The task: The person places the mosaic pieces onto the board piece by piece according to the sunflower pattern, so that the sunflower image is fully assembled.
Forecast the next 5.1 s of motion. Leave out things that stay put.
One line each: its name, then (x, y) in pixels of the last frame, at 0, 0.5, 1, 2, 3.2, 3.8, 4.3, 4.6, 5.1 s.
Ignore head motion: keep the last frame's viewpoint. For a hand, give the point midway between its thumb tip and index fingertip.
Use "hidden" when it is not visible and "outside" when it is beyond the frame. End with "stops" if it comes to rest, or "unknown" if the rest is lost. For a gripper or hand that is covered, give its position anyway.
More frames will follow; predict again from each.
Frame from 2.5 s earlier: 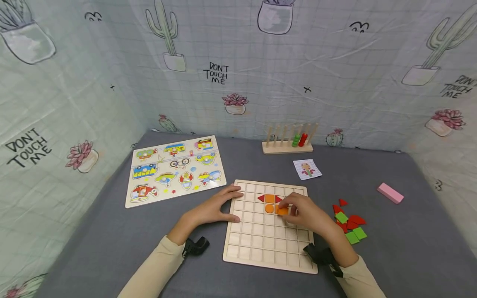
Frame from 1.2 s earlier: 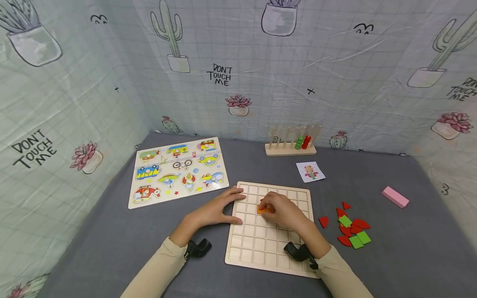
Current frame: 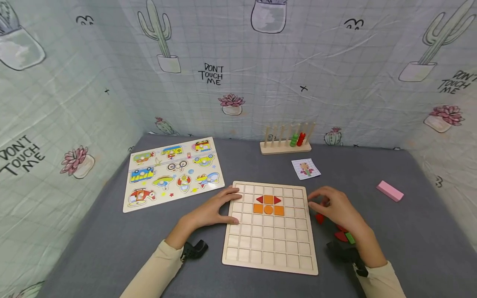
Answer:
red triangle tile: (341, 202) (342, 202) (342, 201) (342, 199) (309, 207) (284, 221) (282, 223) (279, 222) (278, 220)
right hand: (308, 203) (332, 200) (341, 205) (339, 203) (305, 212) (282, 223) stops

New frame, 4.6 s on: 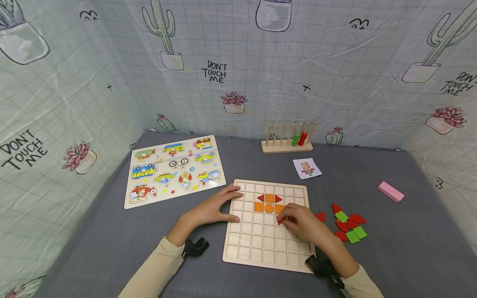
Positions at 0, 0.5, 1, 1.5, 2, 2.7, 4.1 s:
red triangle tile: (355, 218) (355, 218) (355, 218) (355, 218) (355, 218) (352, 215) (335, 204)
right hand: (279, 223) (279, 222) (286, 219) (314, 209) (346, 211) (351, 216) (332, 208)

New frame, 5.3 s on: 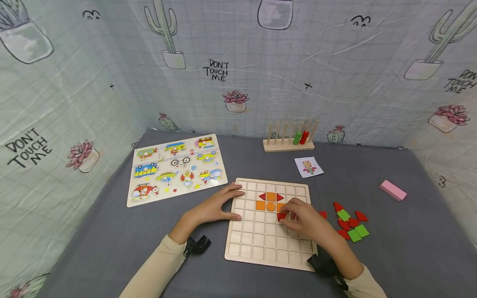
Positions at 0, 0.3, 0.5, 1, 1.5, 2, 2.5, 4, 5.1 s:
red triangle tile: (282, 216) (268, 218) (265, 217) (262, 216) stops
right hand: (278, 220) (266, 220) (263, 220) (260, 220) (259, 219) (258, 218) (267, 217) (353, 215) (340, 216)

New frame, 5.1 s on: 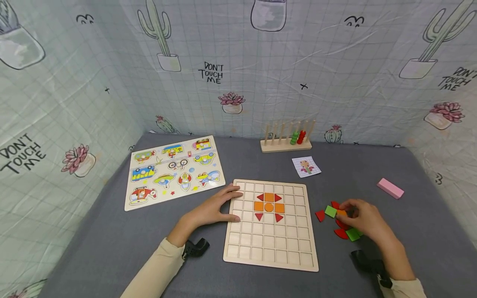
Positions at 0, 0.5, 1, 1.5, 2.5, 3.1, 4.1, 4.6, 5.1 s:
orange square tile: (341, 214) (341, 213) (341, 211) (316, 216) (271, 223) (268, 218) stops
right hand: (338, 215) (339, 215) (338, 213) (311, 218) (269, 226) (268, 221) (295, 216) (320, 212) (326, 215)

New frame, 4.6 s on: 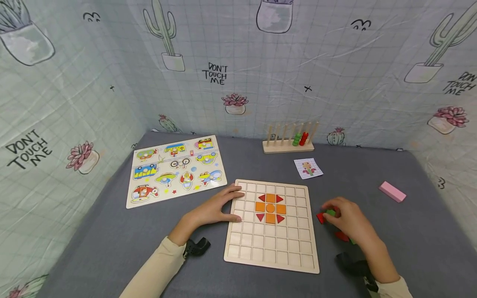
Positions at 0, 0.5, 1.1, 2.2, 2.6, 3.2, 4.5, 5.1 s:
green square tile: (331, 213) (331, 214) (330, 214) (297, 221) (278, 231) (273, 230) (269, 230) (269, 230)
right hand: (322, 214) (327, 217) (326, 216) (291, 226) (275, 235) (272, 235) (291, 226) (312, 220)

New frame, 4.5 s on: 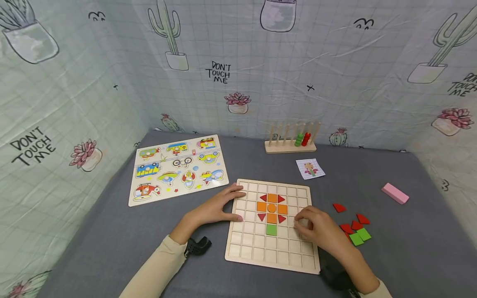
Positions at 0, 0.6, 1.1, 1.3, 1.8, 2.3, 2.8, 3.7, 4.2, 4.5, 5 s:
red quarter-circle tile: (323, 218) (323, 218) (322, 218) (323, 217) (323, 217) (315, 218) (296, 227) (284, 232) stops
right hand: (293, 226) (314, 220) (319, 220) (320, 219) (320, 221) (312, 221) (292, 230) (281, 237) (283, 236) (293, 228) (318, 214)

